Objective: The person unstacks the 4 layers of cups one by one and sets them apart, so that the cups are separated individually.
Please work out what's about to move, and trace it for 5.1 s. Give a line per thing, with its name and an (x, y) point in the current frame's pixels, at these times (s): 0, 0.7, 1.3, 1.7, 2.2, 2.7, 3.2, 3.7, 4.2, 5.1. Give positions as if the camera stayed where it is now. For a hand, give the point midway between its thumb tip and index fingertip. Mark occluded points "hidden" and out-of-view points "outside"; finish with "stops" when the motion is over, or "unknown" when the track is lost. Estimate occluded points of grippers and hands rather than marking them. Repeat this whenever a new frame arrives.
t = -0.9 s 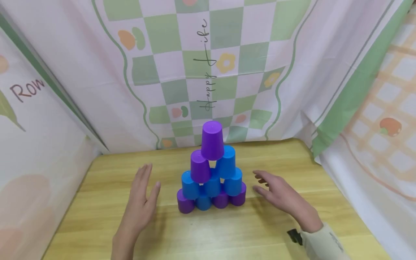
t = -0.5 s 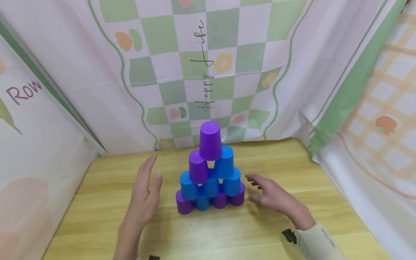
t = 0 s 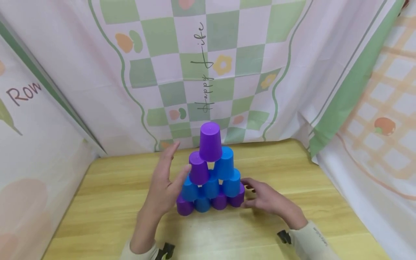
purple plastic cup: (211, 142) (211, 142) (211, 141) (211, 141) (209, 142) (197, 146) (171, 151) (148, 162) (134, 171) (126, 179)
left hand: (193, 153) (216, 139) (222, 136) (222, 137) (220, 138) (206, 141) (180, 147) (156, 158) (142, 168) (134, 176)

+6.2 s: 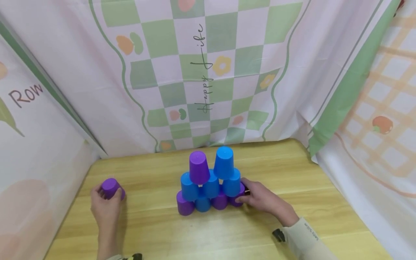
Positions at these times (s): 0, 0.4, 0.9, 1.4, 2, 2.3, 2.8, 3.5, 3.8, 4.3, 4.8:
left hand: (119, 188) (116, 191) (116, 193) (114, 193) (113, 192) (112, 192) (106, 183) (138, 168) (145, 168) (157, 166) (169, 163)

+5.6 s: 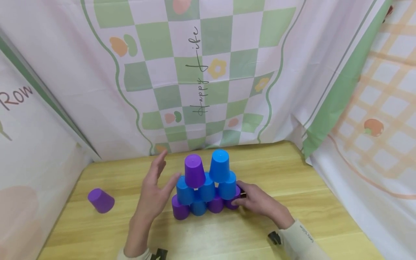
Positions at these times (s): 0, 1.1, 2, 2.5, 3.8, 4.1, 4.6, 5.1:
purple plastic cup: (194, 171) (195, 170) (190, 170) (178, 170) (139, 176) (137, 179) (133, 180) (131, 181)
left hand: (182, 162) (202, 164) (199, 166) (185, 165) (145, 172) (143, 175) (140, 176) (138, 178)

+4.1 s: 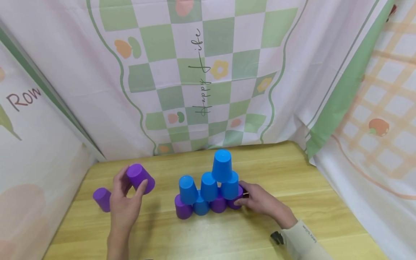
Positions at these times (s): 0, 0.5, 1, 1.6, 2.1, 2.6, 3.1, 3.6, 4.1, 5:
purple plastic cup: (140, 178) (137, 179) (136, 181) (134, 183) (130, 186) (128, 189) (128, 191) (129, 192) stops
left hand: (146, 174) (144, 176) (142, 177) (140, 179) (137, 182) (134, 186) (134, 189) (134, 189) (134, 189) (132, 184)

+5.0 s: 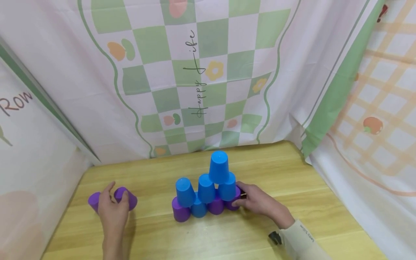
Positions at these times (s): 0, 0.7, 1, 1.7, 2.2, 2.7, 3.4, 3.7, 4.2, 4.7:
left hand: (128, 188) (133, 179) (142, 177) (157, 175) (167, 174) (179, 174) (201, 173) (208, 171) (217, 165) (226, 159)

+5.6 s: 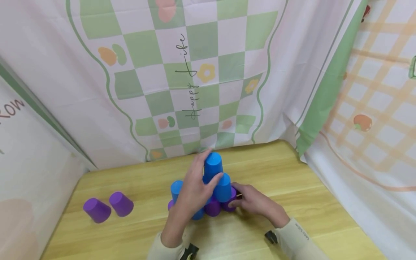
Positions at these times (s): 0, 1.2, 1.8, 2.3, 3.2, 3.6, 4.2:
blue plastic cup: (214, 167) (210, 169) (196, 177) (184, 183) (158, 188) (153, 190) (143, 194)
left hand: (226, 161) (222, 165) (206, 172) (193, 178) (166, 182) (160, 184) (149, 187)

